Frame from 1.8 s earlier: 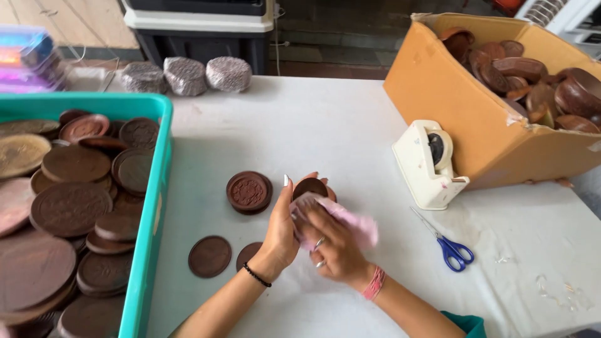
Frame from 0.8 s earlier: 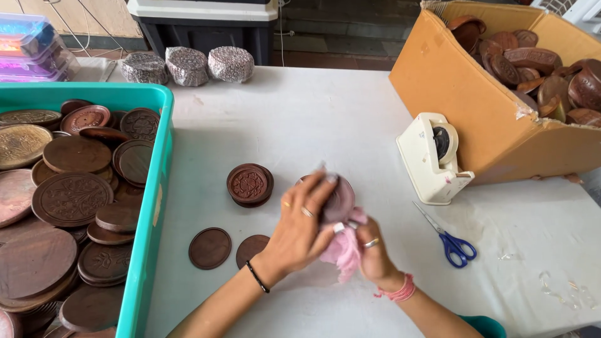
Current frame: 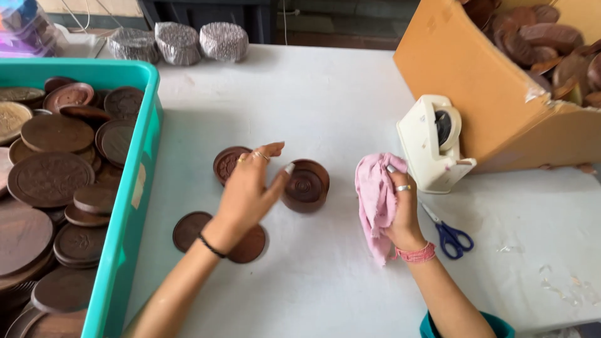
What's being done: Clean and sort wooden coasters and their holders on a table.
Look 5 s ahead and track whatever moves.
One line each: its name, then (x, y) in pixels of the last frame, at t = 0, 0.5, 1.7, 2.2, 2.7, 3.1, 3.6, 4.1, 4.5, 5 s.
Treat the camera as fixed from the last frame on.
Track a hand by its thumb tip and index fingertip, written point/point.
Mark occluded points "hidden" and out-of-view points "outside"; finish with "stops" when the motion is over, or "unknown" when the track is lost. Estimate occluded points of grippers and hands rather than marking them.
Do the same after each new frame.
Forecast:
pink cloth: (375, 199) (356, 208) (286, 190) (298, 203) (304, 195) (359, 193) (358, 195) (360, 193) (358, 194) (276, 212)
plain brown wooden coaster: (247, 242) (249, 238) hidden hidden (286, 215) (310, 178) (301, 183) stops
dark rimmed wooden coaster: (193, 232) (193, 232) (193, 232) (193, 232) (193, 232) (193, 232) (193, 232) (184, 229) (206, 224) (236, 217)
left hand: (289, 170)/(277, 147) (265, 255)/(248, 219) (275, 190)/(294, 179) (268, 195)/(296, 186) (266, 193)/(304, 188) (323, 180)/(306, 142) (273, 167)/(259, 146) (239, 227)/(196, 213) (236, 225)/(221, 212) (276, 201)/(300, 197)
right hand: (384, 174)/(377, 170) (369, 181)/(369, 167) (296, 209)/(286, 191) (282, 233)/(279, 198) (300, 216)/(304, 186) (366, 169)/(367, 155) (361, 173)/(361, 160) (362, 176)/(362, 162) (361, 177)/(361, 162) (282, 233)/(276, 205)

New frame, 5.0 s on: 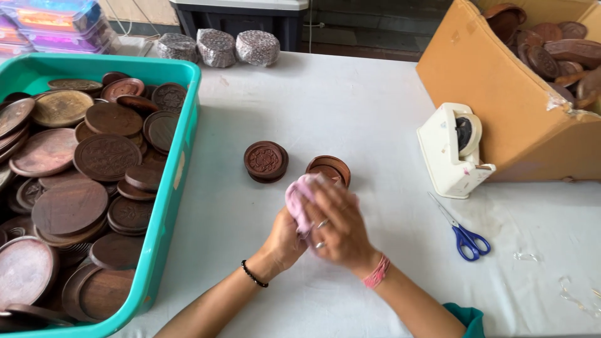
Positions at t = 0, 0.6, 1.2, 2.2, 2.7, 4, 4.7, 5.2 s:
pink cloth: (300, 199) (321, 209) (301, 217) (372, 206) (369, 205) (367, 197) (360, 193) (340, 208)
dark rimmed wooden coaster: (263, 203) (302, 195) (307, 195) (324, 179) (324, 179) (324, 179) (324, 179) hidden
small dark flower-carved coaster: (264, 159) (264, 159) (264, 159) (264, 159) (264, 159) (222, 173) stops
smooth brown wooden coaster: hidden hidden hidden hidden hidden (264, 157) (348, 179) (330, 192)
left hand: (299, 191)/(322, 189) (288, 178)/(317, 179) (288, 183)/(323, 177) (310, 164)/(313, 162) (270, 164)/(253, 133) (279, 167)/(249, 146) (336, 177)/(360, 171) (324, 172)/(349, 167)
right hand: (305, 220)/(302, 192) (331, 217)/(333, 187) (304, 225)/(294, 213) (373, 189)/(364, 180) (369, 188)/(366, 186) (370, 187)/(366, 169) (356, 195)/(363, 166) (337, 213)/(343, 187)

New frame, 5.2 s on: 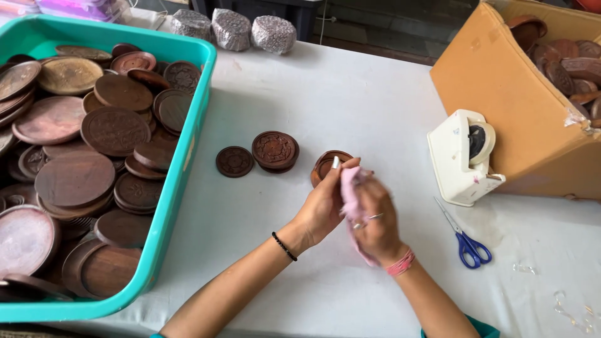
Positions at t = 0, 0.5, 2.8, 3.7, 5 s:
pink cloth: (352, 202) (344, 232) (388, 221) (373, 213) (370, 215)
smooth brown wooden coaster: (342, 186) (324, 164) (338, 168) stops
flower-carved wooden lid coaster: (274, 148) (274, 148) (274, 148) (301, 146) (339, 167)
left hand: (339, 164)/(363, 162) (308, 140)/(338, 144) outside/(346, 285) (311, 166)/(284, 121) (334, 173)/(318, 148)
right hand: (349, 207)/(357, 182) (349, 209)/(344, 197) (333, 201)/(340, 168) (362, 181)/(371, 159) (361, 179)/(360, 176)

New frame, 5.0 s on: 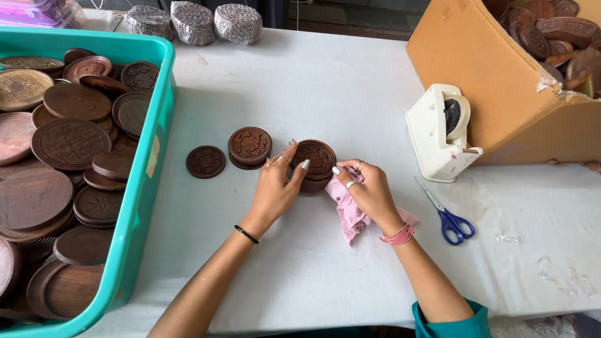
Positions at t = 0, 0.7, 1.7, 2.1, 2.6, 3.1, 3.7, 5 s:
pink cloth: (349, 207) (345, 203) (344, 165) (314, 191) (313, 163) (333, 170) (340, 209) (344, 204)
flower-carved wooden lid coaster: (314, 160) (313, 156) (324, 179) (320, 172) (303, 188) (318, 182) (320, 161) (312, 163)
left hand: (309, 167)/(291, 142) (315, 180)/(290, 136) (313, 175)/(337, 164) (293, 164)/(328, 157) (281, 159)/(317, 150) (313, 175)/(324, 160) (282, 156)/(298, 150) (303, 171)/(286, 154)
right hand: (337, 170)/(337, 166) (337, 170)/(337, 163) (339, 188)/(344, 147) (313, 215)/(298, 205) (327, 195)/(305, 172) (346, 183)/(330, 161) (336, 184)/(334, 158) (321, 194)/(330, 155)

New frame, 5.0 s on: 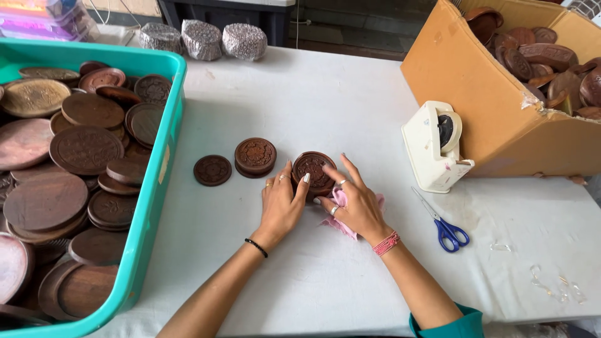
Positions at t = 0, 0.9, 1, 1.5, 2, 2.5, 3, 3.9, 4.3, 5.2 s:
pink cloth: (344, 210) (346, 216) (344, 216) (344, 217) (373, 189) (342, 203) (328, 186) (332, 194) (339, 194) (352, 168)
round wooden coaster holder: (314, 178) (323, 182) (323, 182) (323, 183) (314, 185) (317, 194) (302, 176) (312, 196) (312, 187) (315, 192)
flower-carved wooden lid coaster: (314, 171) (326, 177) (326, 177) (325, 178) (315, 182) (320, 191) (304, 170) (314, 190) (315, 180) (318, 185)
flower-carved wooden coaster: (255, 154) (214, 151) (206, 154) (198, 159) stops
plain reddish wooden coaster: hidden (254, 162) (254, 162) (233, 163) (221, 158) stops
left hand: (305, 179)/(289, 163) (244, 156)/(241, 146) (246, 158)/(240, 143) (250, 166)/(252, 148) (307, 181)/(302, 169) (312, 189)/(308, 173) (290, 171)/(290, 167) (298, 184)/(295, 180) (289, 173)/(295, 184) (302, 184)/(308, 189)
right hand: (322, 201)/(330, 163) (317, 207)/(345, 159) (317, 207)/(345, 159) (316, 207)/(341, 159) (388, 165)/(399, 150) (344, 182)/(355, 159) (332, 190)/(330, 170) (340, 187)/(333, 173) (335, 188)/(334, 179) (345, 187)/(334, 171)

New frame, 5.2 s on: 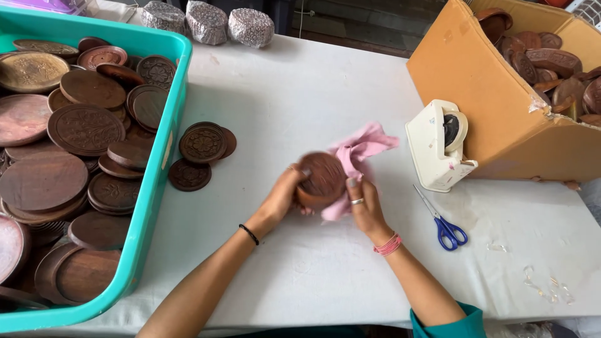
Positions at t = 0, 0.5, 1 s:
pink cloth: (357, 160) (324, 193) (352, 179)
round wooden coaster holder: (319, 182) (299, 167) (309, 173)
flower-carved wooden lid coaster: (321, 175) (301, 159) (311, 167)
left hand: (305, 173)/(311, 179) (292, 159)/(288, 161) (300, 165)/(284, 155)
right hand: (349, 179)/(338, 162) (332, 198)/(333, 180) (351, 178)/(358, 164)

